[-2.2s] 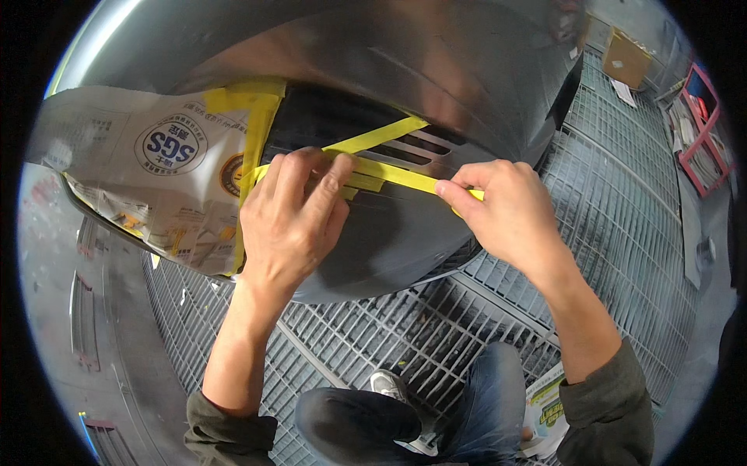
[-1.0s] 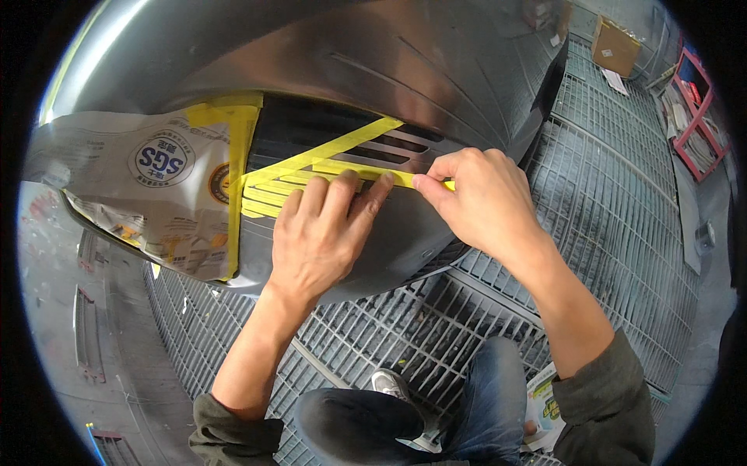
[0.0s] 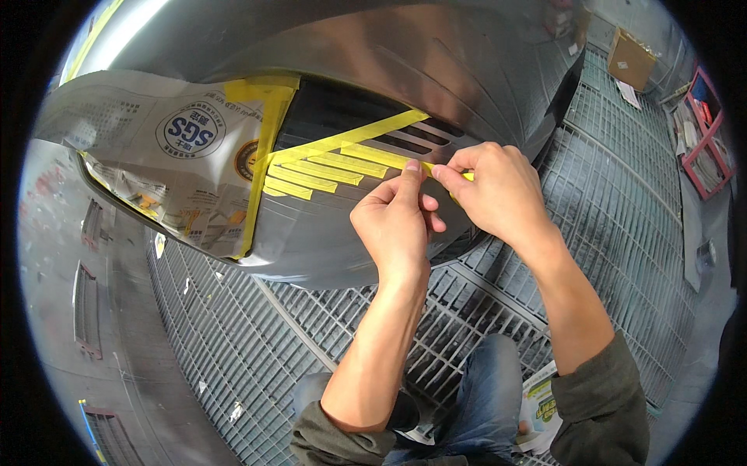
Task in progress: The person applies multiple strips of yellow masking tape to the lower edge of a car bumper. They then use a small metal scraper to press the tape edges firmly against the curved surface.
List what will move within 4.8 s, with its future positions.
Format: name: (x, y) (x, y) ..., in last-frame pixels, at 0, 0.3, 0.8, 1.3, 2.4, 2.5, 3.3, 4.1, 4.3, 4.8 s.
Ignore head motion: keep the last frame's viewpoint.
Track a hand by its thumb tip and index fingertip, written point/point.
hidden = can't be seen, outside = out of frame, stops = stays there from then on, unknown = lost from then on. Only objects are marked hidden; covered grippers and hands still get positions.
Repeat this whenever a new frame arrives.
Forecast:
yellow masking tape roll: (466, 182) (462, 193) (464, 191) (463, 193) (463, 193) (463, 193) (483, 218) (466, 247) (463, 228) (496, 189)
left hand: (412, 159)/(429, 177) (407, 160)/(421, 179) (416, 158)/(432, 173) (393, 161)/(405, 183) (352, 149)/(364, 171) (356, 149)/(369, 172) (405, 155)/(398, 175) (426, 235)/(411, 216) (413, 203)/(406, 204) (372, 146)/(362, 150)
right hand: (442, 169)/(451, 177) (441, 168)/(453, 178) (441, 168)/(451, 177) (441, 167)/(452, 176) (440, 171)/(449, 179) (440, 171)/(449, 179) (438, 174)/(451, 192) (453, 228)/(455, 241) (443, 212)/(445, 214) (466, 181)/(468, 186)

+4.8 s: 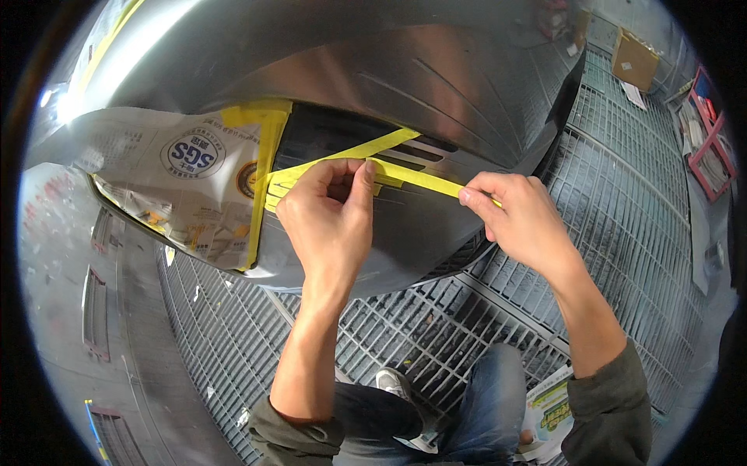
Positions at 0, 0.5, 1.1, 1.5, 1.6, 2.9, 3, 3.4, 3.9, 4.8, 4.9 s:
yellow masking tape roll: (493, 203) (488, 195) (478, 188) (473, 187) (473, 187) (476, 187) (476, 187) (478, 215) (498, 239) (473, 191) (474, 190)
left hand: (367, 164)/(359, 167) (367, 161)/(357, 164) (363, 174)/(371, 158) (369, 188)/(391, 158) (374, 191)/(397, 159) (367, 164)/(375, 190) (366, 165)/(375, 191) (394, 181)/(397, 192) (387, 182)/(392, 181) (362, 164)/(353, 165) (363, 164)/(354, 164)
right hand: (463, 195)/(466, 200) (458, 183)/(464, 191) (456, 178)/(464, 188) (455, 179)/(464, 188) (455, 179)/(464, 189) (455, 177)/(462, 184) (455, 178)/(461, 183) (453, 194)/(461, 206) (455, 228)/(462, 240) (446, 183)/(455, 189) (445, 182)/(455, 188)

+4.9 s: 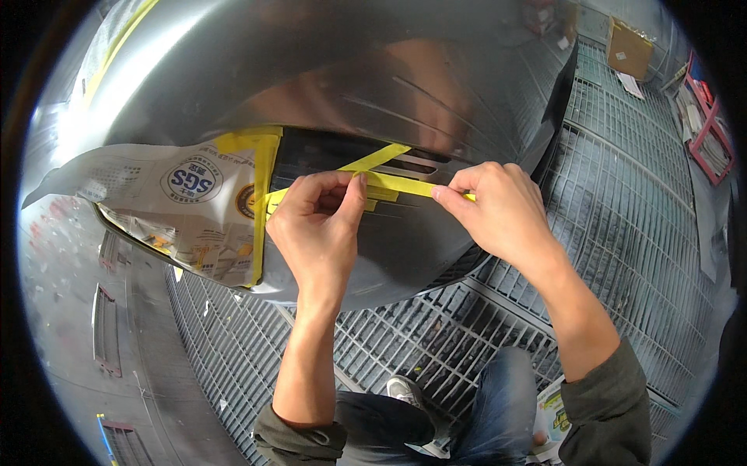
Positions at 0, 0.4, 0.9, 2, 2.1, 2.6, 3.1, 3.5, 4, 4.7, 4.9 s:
left hand: (357, 180)/(349, 180) (357, 178)/(346, 181) (330, 170)/(310, 187) (373, 205)/(390, 172) (379, 209)/(400, 176) (384, 196)/(370, 194) (378, 196)/(370, 190) (370, 200)/(388, 173) (366, 210)/(387, 173) (358, 174)/(371, 202) (355, 171)/(372, 199)

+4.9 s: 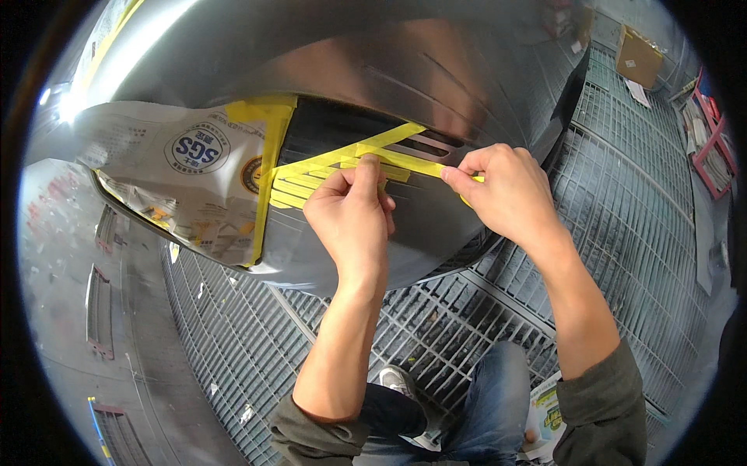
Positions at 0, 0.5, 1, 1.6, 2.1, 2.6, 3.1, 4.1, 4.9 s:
yellow masking tape roll: (472, 191) (478, 180) (475, 181) (481, 183) (473, 192) (475, 181) (467, 197) (482, 256) (512, 192)
left hand: (367, 150)/(383, 179) (404, 160)/(426, 187) (419, 163)/(443, 184) (428, 160)/(456, 178) (424, 166)/(411, 184) (417, 157)/(406, 158) (419, 157)/(410, 154) (424, 256)/(407, 234) (389, 153)/(377, 157)
right hand: (447, 173)/(465, 182) (449, 172)/(464, 182) (450, 171)/(462, 184) (458, 174)/(461, 196) (452, 175)/(461, 190) (456, 178)/(463, 189) (453, 178)/(459, 190) (464, 244)/(462, 259) (487, 178)/(491, 187)

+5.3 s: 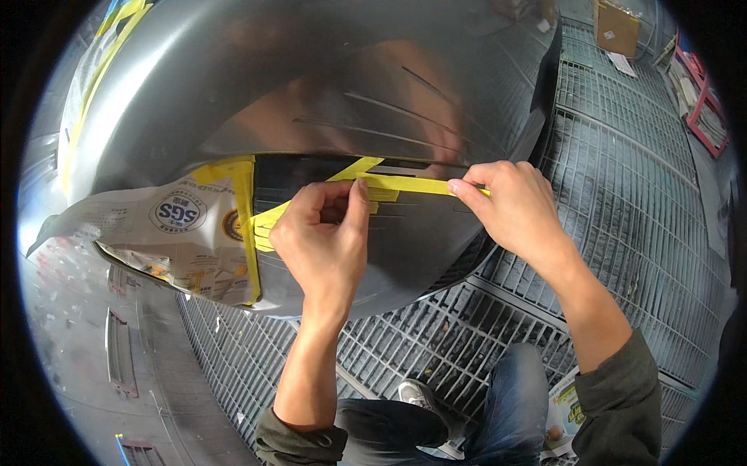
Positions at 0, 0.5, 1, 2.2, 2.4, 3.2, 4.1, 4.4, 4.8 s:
yellow masking tape roll: (482, 193) (482, 188) (475, 191) (472, 189) (472, 190) (470, 187) (469, 191) (469, 191) (466, 207)
left hand: (359, 180)/(348, 187) (347, 183)/(333, 191) (341, 208)/(365, 173) (336, 214)/(334, 200) (358, 186)/(367, 212) (401, 177)/(435, 192) (399, 177)/(384, 179) (407, 172)/(392, 177) (410, 174)/(395, 183)

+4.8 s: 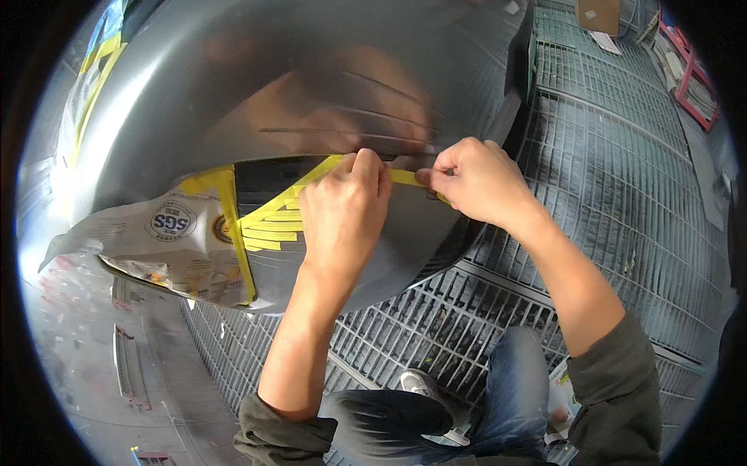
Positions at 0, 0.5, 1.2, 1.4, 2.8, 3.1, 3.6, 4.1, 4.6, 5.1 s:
yellow masking tape roll: (442, 193) (476, 265) (475, 201) (463, 182) (443, 167) stops
left hand: (382, 167)/(368, 177) (367, 230)/(355, 228) (347, 181)/(338, 180) (346, 171)/(335, 170) (337, 169)/(324, 168) (364, 190)/(370, 155) (408, 215)/(397, 157) (387, 217)/(385, 162) (326, 204)/(334, 160) (376, 196)/(393, 154)
right hand: (424, 179)/(438, 191) (460, 245)/(464, 260) (444, 195)/(444, 188) (432, 174)/(448, 180) (419, 160)/(441, 165) (418, 160)/(443, 170) stops

